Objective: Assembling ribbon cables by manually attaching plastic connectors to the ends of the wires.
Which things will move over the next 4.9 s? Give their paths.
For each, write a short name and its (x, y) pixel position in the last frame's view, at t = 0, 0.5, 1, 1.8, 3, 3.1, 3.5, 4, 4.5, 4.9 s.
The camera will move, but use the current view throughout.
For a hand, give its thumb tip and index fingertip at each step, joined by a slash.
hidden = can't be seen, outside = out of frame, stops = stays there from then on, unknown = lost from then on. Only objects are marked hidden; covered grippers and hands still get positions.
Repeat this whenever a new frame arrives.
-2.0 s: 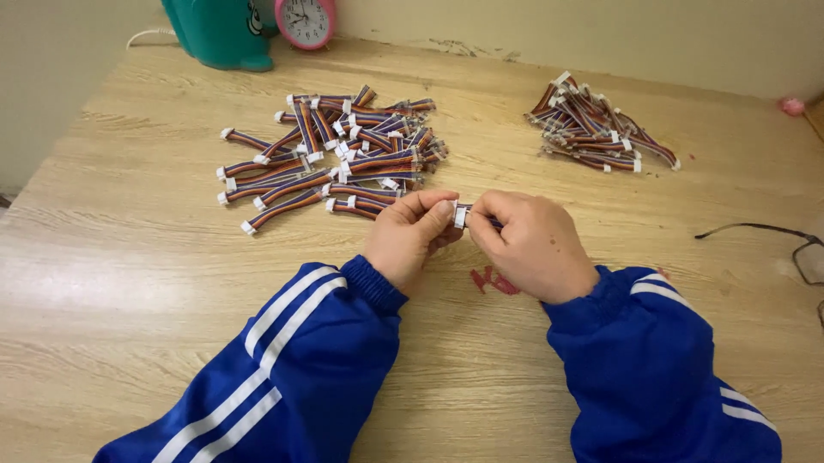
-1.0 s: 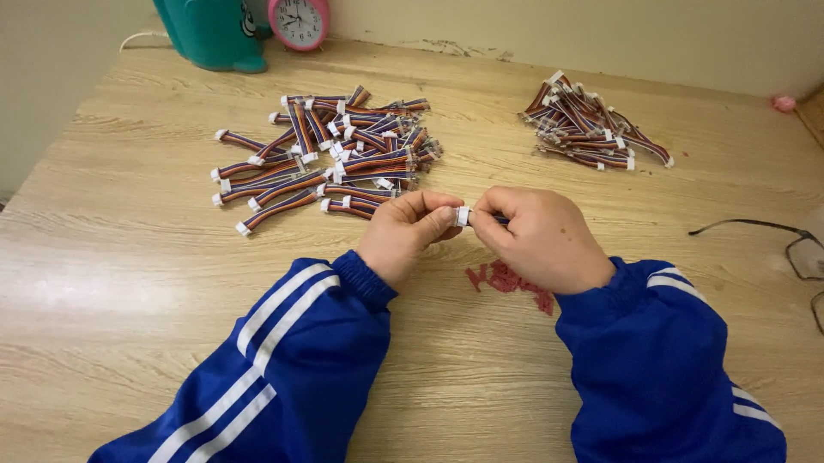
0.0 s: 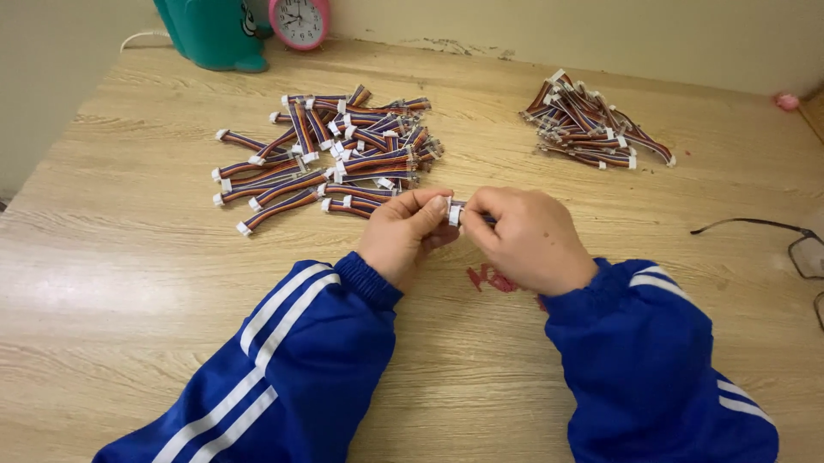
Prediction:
multicolored ribbon cable with white connector: (466, 206) (477, 182) (477, 182) (467, 194) (471, 210) (471, 210) (468, 209) (465, 204) (478, 187) (470, 199)
multicolored ribbon cable with white connector: (485, 219) (557, 170) (550, 177) (532, 197) (489, 216) (489, 216) (486, 215) (485, 216) (549, 185) (536, 192)
left hand: (446, 199)/(450, 193) (422, 184)/(428, 175) (432, 184)/(431, 175) (425, 192)/(433, 177) (455, 209)/(457, 196) (456, 209)/(458, 196) (458, 209)/(460, 195) (448, 205)/(453, 191) (426, 185)/(431, 172) (439, 194)/(435, 185)
right hand: (466, 210)/(473, 223) (506, 181)/(518, 163) (509, 177)/(523, 195) (492, 191)/(503, 202) (476, 205)/(485, 222) (476, 206)/(485, 221) (470, 206)/(474, 218) (465, 205)/(475, 222) (507, 191)/(514, 185) (497, 189)/(511, 206)

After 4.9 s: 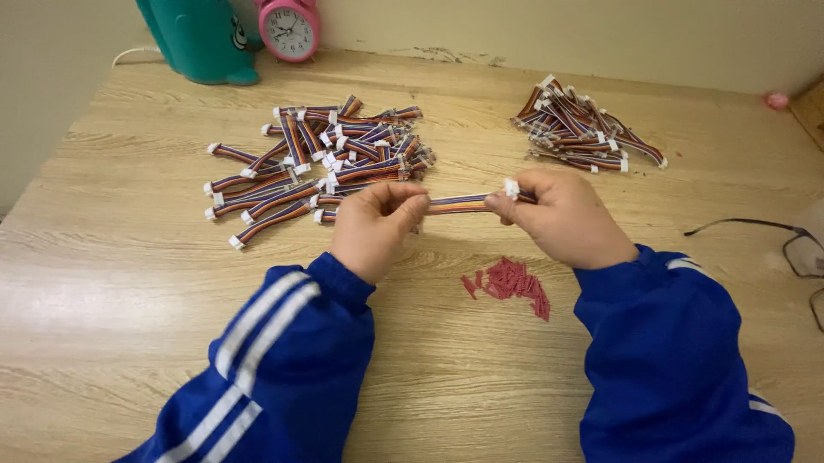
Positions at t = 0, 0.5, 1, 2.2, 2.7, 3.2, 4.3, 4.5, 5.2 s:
multicolored ribbon cable with white connector: (461, 203) (418, 180) (378, 188) (365, 183) stops
multicolored ribbon cable with white connector: (525, 195) (615, 169) (603, 203) (599, 169) (526, 192) (490, 197) (544, 171) (539, 171) (586, 209)
multicolored ribbon cable with white connector: hidden hidden hidden (571, 150) (506, 148) (477, 171) (468, 186) (462, 188) (457, 183)
left hand: (430, 199)/(425, 191) (390, 177)/(384, 167) (359, 164)/(345, 139) (426, 212)/(438, 200) (451, 222)/(445, 193) (440, 205)/(435, 199) (422, 197)/(426, 195) (417, 193)/(420, 190) (414, 192)/(415, 192)
right hand: (487, 194)/(501, 210) (580, 177)/(592, 175) (569, 218)/(582, 206) (590, 171)/(593, 172) (490, 179)/(491, 184) (453, 199)/(457, 200) (508, 167)/(510, 175) (505, 159)/(504, 176) (558, 223)/(567, 215)

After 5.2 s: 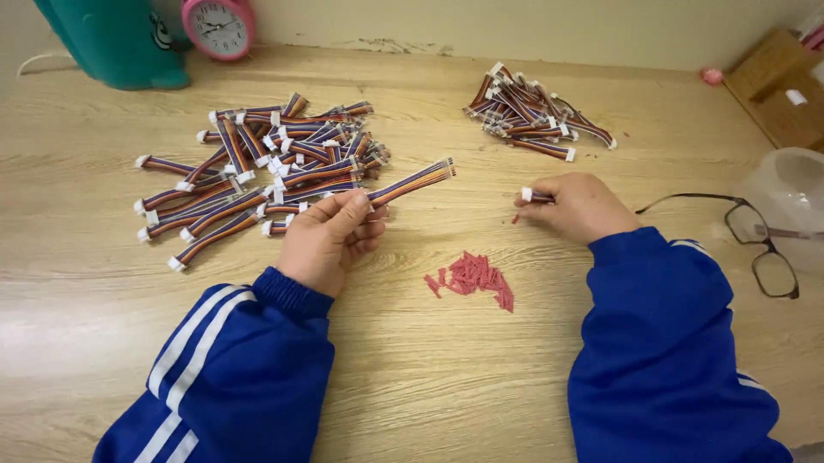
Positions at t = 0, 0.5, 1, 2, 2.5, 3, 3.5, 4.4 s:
multicolored ribbon cable with white connector: (542, 198) (527, 210) (539, 177) (435, 188) (432, 194) (434, 193) (428, 208) (437, 216)
multicolored ribbon cable with white connector: (411, 183) (417, 188) (411, 185) (398, 207) (395, 211) (397, 204) (422, 194) (410, 216)
small red plastic clip: (515, 219) (507, 207) (497, 190) (401, 205) (396, 207) (391, 208) hidden hidden
left hand: (367, 195)/(369, 195) (372, 200)/(376, 197) (368, 197)/(372, 196) (400, 210)/(396, 200) (383, 206)/(386, 209) (377, 200)/(389, 205) (384, 201)/(388, 205) (397, 218)/(397, 220)
right hand: (517, 214)/(525, 205) (510, 219)/(520, 213) (499, 187)/(508, 182) (404, 184)/(403, 189) (401, 199)/(400, 204) (404, 197)/(404, 201) (395, 209)/(395, 210) (402, 231)/(390, 203)

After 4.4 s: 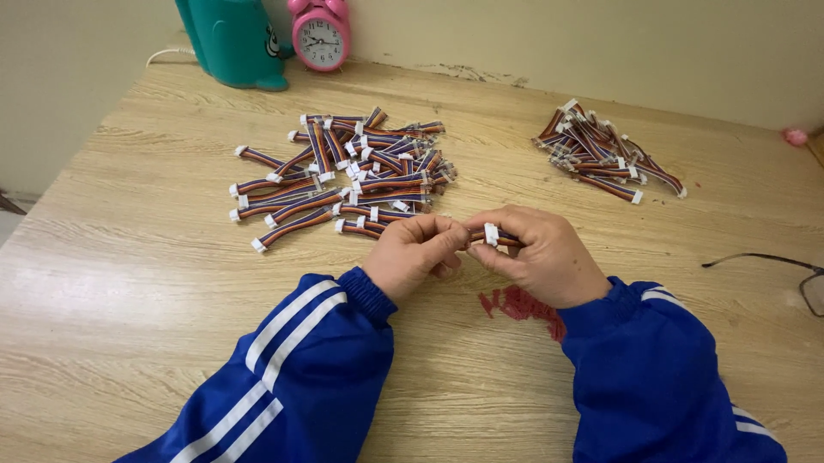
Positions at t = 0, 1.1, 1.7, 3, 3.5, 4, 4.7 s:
left hand: (464, 236)/(463, 238) (461, 232)/(460, 222) (466, 236)/(464, 227) (460, 234)/(464, 224) (456, 232)/(454, 218) stops
right hand: (472, 249)/(465, 220) (476, 243)/(472, 220) (478, 245)/(480, 227) (472, 246)/(468, 228) (472, 242)/(471, 230) (472, 244)/(483, 240) (470, 244)/(475, 236)

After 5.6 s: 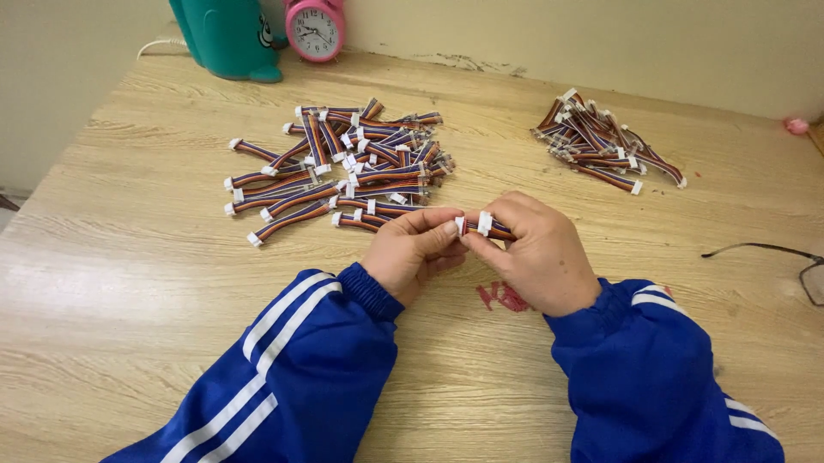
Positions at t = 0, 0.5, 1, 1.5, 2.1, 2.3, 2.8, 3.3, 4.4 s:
multicolored ribbon cable with white connector: (487, 226) (486, 227) (485, 228) (493, 256) (494, 262) (476, 239) (487, 228) stops
right hand: (466, 233)/(474, 229) (467, 235)/(470, 226) (466, 231)/(473, 219) (465, 226)/(465, 208) (468, 234)/(461, 211) (469, 233)/(464, 211) (473, 233)/(471, 216) stops

